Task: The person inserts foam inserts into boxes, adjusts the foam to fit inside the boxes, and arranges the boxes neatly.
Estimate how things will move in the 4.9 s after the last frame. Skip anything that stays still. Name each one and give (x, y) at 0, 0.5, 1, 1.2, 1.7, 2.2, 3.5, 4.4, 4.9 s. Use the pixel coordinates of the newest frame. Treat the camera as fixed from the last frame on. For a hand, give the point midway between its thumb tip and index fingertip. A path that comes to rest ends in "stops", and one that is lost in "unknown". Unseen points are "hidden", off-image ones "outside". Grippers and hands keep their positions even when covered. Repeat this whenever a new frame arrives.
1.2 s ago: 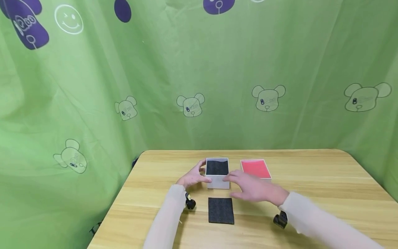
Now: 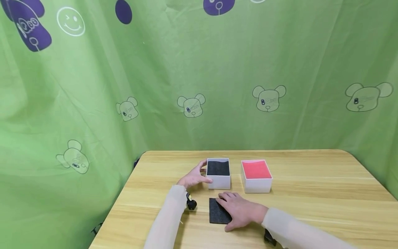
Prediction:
black square foam insert: (221, 211) (221, 211) (221, 212) (222, 210) (221, 191) (220, 173) (217, 167) stops
right hand: (229, 212) (228, 210) (228, 210) (228, 207) (229, 189) (229, 172) (227, 166) (223, 166) (222, 166)

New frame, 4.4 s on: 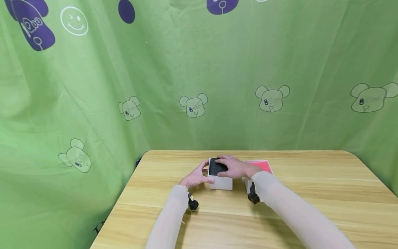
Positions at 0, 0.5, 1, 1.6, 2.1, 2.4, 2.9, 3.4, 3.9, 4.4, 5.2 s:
right hand: (225, 167) (224, 166) (224, 167) (228, 167) (231, 167) (234, 167) stops

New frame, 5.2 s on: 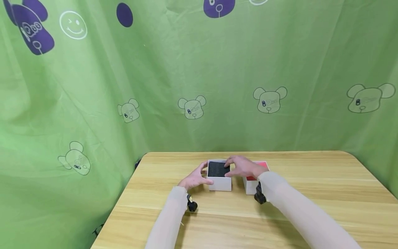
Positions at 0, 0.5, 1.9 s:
right hand: (234, 171) (236, 173) (225, 170)

